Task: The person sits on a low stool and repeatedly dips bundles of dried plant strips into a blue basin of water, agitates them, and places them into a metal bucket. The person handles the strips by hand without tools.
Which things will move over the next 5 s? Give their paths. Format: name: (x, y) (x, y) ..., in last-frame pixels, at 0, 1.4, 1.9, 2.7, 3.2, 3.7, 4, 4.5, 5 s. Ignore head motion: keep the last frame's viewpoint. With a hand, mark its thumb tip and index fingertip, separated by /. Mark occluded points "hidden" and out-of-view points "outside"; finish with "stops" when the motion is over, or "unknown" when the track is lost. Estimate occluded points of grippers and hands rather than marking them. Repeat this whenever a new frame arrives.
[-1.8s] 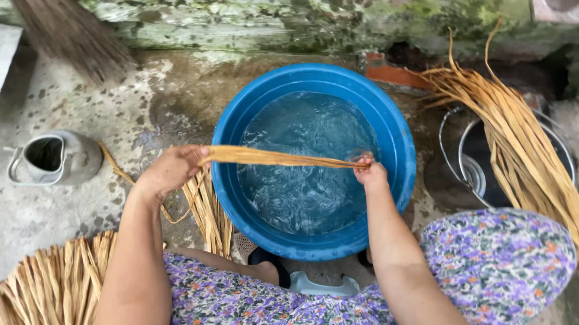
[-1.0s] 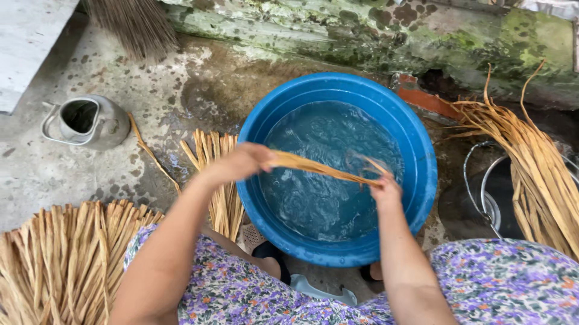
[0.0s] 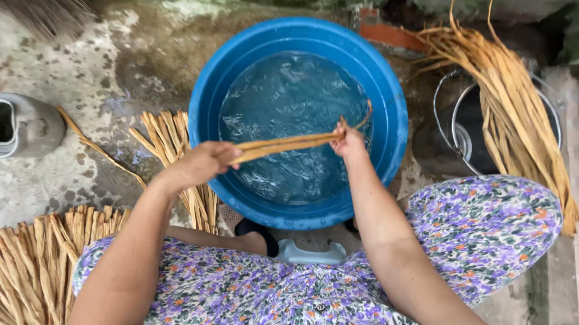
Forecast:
small bunch of dried plant strips: (288, 144) (298, 102) (266, 103) (270, 98) (261, 94) (286, 84) (264, 97) (336, 121) outside
left hand: (240, 150)/(241, 162) (319, 168)/(318, 177) (211, 126)/(216, 132) (283, 149)/(291, 154) (289, 184)/(283, 183) (281, 150)/(279, 161) (263, 119)/(268, 121) (222, 92)/(228, 90) outside
right hand: (345, 112)/(339, 113) (305, 131)/(295, 128) (348, 116)/(332, 129) (283, 123)/(272, 129) (261, 154)/(258, 160) (282, 158)/(276, 161) (264, 166)/(269, 173) (454, 141)/(456, 148) outside

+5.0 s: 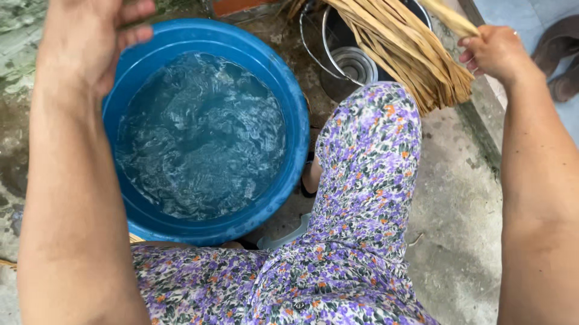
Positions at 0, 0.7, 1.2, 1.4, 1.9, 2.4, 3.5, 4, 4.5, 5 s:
small bunch of dried plant strips: hidden hidden hidden hidden (105, 240) outside (139, 145) (142, 148) (174, 189) (193, 155)
left hand: outside outside (156, 265)/(158, 264) (166, 258)/(168, 258) (155, 255)/(159, 256) outside (124, 156)/(107, 143) (125, 180)/(113, 165) (147, 170)/(138, 156) (211, 162)/(207, 162)
right hand: (468, 41)/(463, 46) (446, 46)/(455, 38) unknown

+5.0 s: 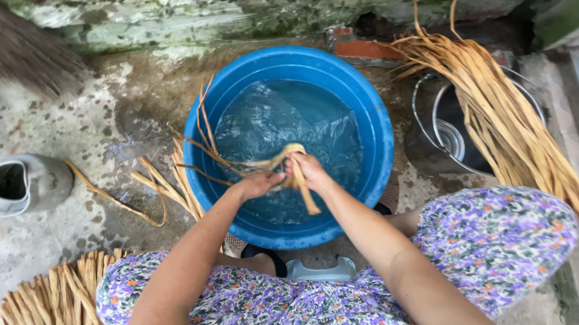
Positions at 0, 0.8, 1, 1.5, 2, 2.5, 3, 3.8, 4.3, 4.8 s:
small bunch of dried plant strips: (271, 162) (268, 132) (270, 124) (265, 146) (309, 137) (212, 116) (285, 129) (247, 111) (239, 152) (280, 126)
left hand: (284, 175)/(277, 173) (289, 163)/(290, 166) (287, 166)/(285, 170) (203, 166)/(205, 176) (288, 189)/(286, 192) (166, 148)/(177, 156) (274, 182)/(274, 184) (243, 166)/(249, 159) (164, 165)/(172, 176) (249, 162)/(252, 176)
right hand: (288, 150)/(282, 154) (281, 140)/(274, 145) (281, 131)/(276, 134) (359, 119)/(345, 125) (297, 129)/(289, 130) (336, 120)/(333, 128) (272, 136)/(268, 139) (272, 135)/(256, 148) (349, 127)/(339, 129) (263, 144)/(255, 158)

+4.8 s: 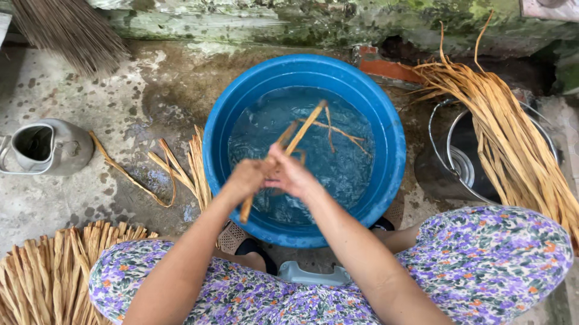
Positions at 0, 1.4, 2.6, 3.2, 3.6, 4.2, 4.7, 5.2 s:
small bunch of dried plant strips: (301, 129) (295, 125) (291, 113) (300, 113) (310, 167) (292, 141) (241, 117) (303, 142)
left hand: (267, 158)/(267, 173) (281, 198)/(275, 198) (275, 188)/(267, 187) (312, 198)/(308, 202) (258, 179)/(256, 190) (282, 191)/(277, 205) (155, 138)/(169, 153) (283, 203)/(280, 211)
right hand: (283, 144)/(272, 156) (306, 188)/(312, 185) (289, 202)/(296, 199) (291, 176)/(289, 180) (352, 144)/(349, 142) (283, 153)/(279, 153) (359, 134)/(354, 143) (293, 151)/(289, 153)

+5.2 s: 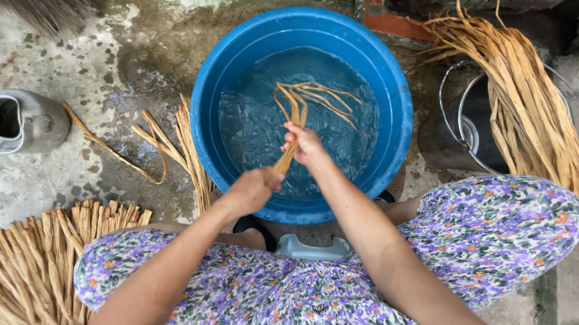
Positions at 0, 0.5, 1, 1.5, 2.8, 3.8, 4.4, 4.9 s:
small bunch of dried plant strips: (297, 108) (237, 44) (279, 79) (260, 81) (271, 78) outside (520, 107) hidden
left hand: (277, 175)/(274, 182) (170, 115)/(181, 115) (269, 172)/(267, 167) (301, 158)/(300, 167) (291, 132)/(296, 138) outside (221, 28)/(224, 28) (88, 146)/(94, 143)
right hand: (286, 119)/(281, 121) (347, 106)/(337, 115) (302, 150)/(308, 144) (287, 161)/(291, 157) (279, 172)/(283, 173) outside (529, 186)/(552, 182) unknown

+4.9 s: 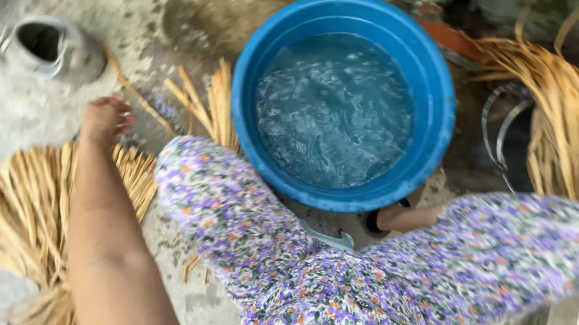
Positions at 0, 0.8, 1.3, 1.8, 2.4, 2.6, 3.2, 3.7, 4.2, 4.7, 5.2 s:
small bunch of dried plant strips: hidden (206, 132) (208, 133) (212, 160) (223, 142) (202, 138) (176, 14) (299, 88) (298, 93) (300, 115) (297, 114)
left hand: (122, 95)/(128, 93) (203, 133)/(182, 126) (216, 132)/(210, 134) (192, 179)/(191, 174) (233, 131)/(224, 137) (211, 127)/(207, 132) (187, 42)/(180, 43) (290, 96)/(290, 70) (305, 137)/(297, 129) (326, 143)/(317, 143) (331, 145)/(327, 159)

